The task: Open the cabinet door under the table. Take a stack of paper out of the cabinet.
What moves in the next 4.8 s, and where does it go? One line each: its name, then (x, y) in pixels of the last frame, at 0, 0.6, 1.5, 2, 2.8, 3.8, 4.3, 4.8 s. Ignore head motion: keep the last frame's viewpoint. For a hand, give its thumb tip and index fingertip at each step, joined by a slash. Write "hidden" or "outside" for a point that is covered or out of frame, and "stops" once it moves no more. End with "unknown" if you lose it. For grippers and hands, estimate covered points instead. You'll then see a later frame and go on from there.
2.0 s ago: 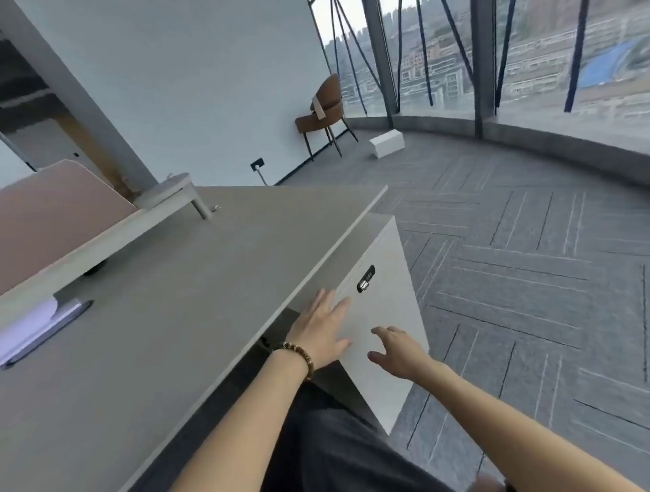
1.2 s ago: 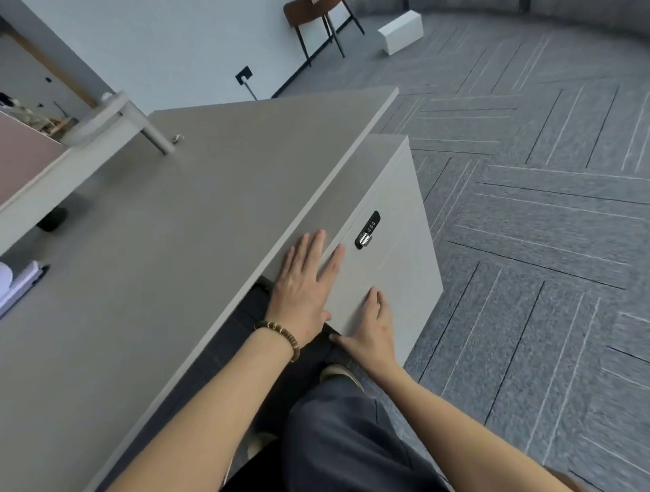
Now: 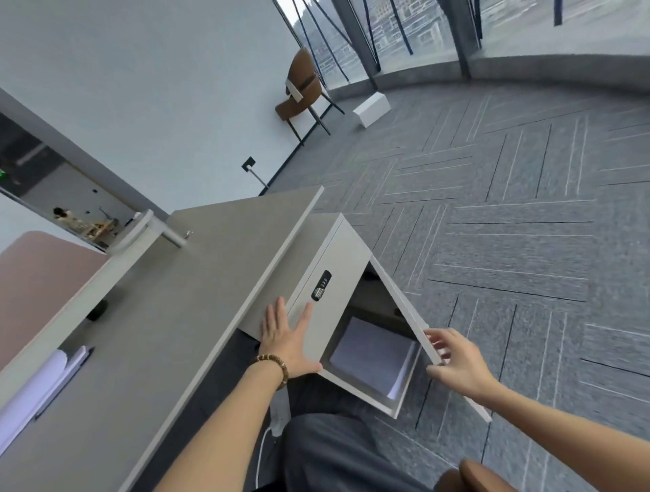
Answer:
light gray cabinet door: (425, 337) (451, 301) (476, 289) stops
stack of white paper: (373, 355) (373, 355) (373, 355) (373, 355) (373, 355) (384, 353) (400, 360) (408, 364)
left hand: (321, 365)/(306, 298) (329, 361)/(302, 293) (367, 333)/(351, 308) (383, 341)/(373, 336) (387, 377)/(366, 385) (403, 373)/(392, 391) (408, 390)/(403, 402) (413, 382)/(417, 386)
right hand: (434, 374)/(425, 341) (460, 283)/(485, 275) (386, 310)/(406, 298) (385, 316)/(391, 301) (399, 349)/(404, 337) (417, 346)/(417, 342) (438, 360)/(437, 352) (431, 363)/(438, 357)

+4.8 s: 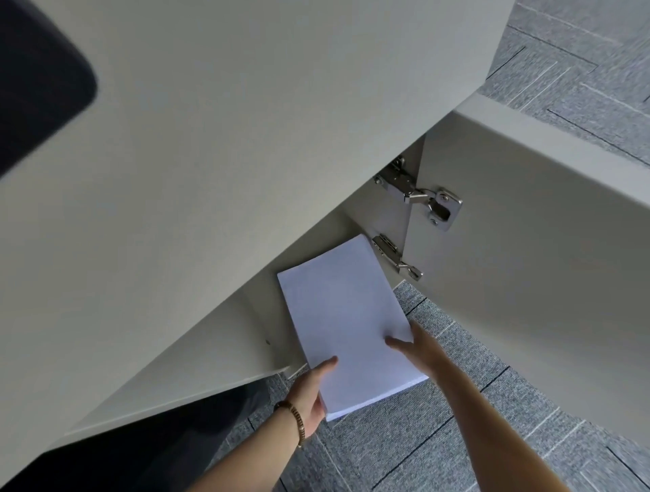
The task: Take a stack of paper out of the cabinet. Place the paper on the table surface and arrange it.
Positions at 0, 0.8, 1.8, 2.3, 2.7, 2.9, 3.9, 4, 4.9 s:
stack of white paper: (348, 325) (336, 328) outside hidden hidden hidden hidden hidden hidden
left hand: (342, 364)/(345, 365) (304, 378)/(296, 369) unknown
right hand: (386, 341)/(399, 327) (378, 369)/(393, 349) unknown

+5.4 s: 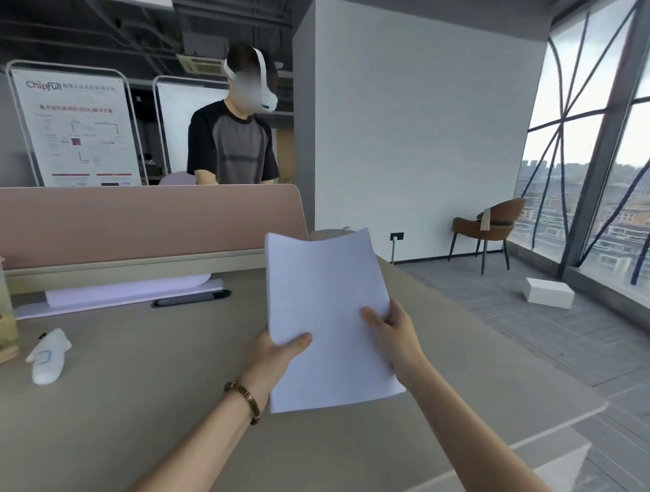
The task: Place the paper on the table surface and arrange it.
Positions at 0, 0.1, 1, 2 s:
stack of white paper: (328, 323) (343, 324) (393, 322) (397, 308)
left hand: (310, 339)/(305, 327) (328, 337)/(322, 328) (368, 320)/(356, 322) (377, 306)/(355, 308)
right hand: (363, 310)/(365, 309) (375, 312)/(379, 312) (412, 318)/(416, 305) (417, 305)/(424, 309)

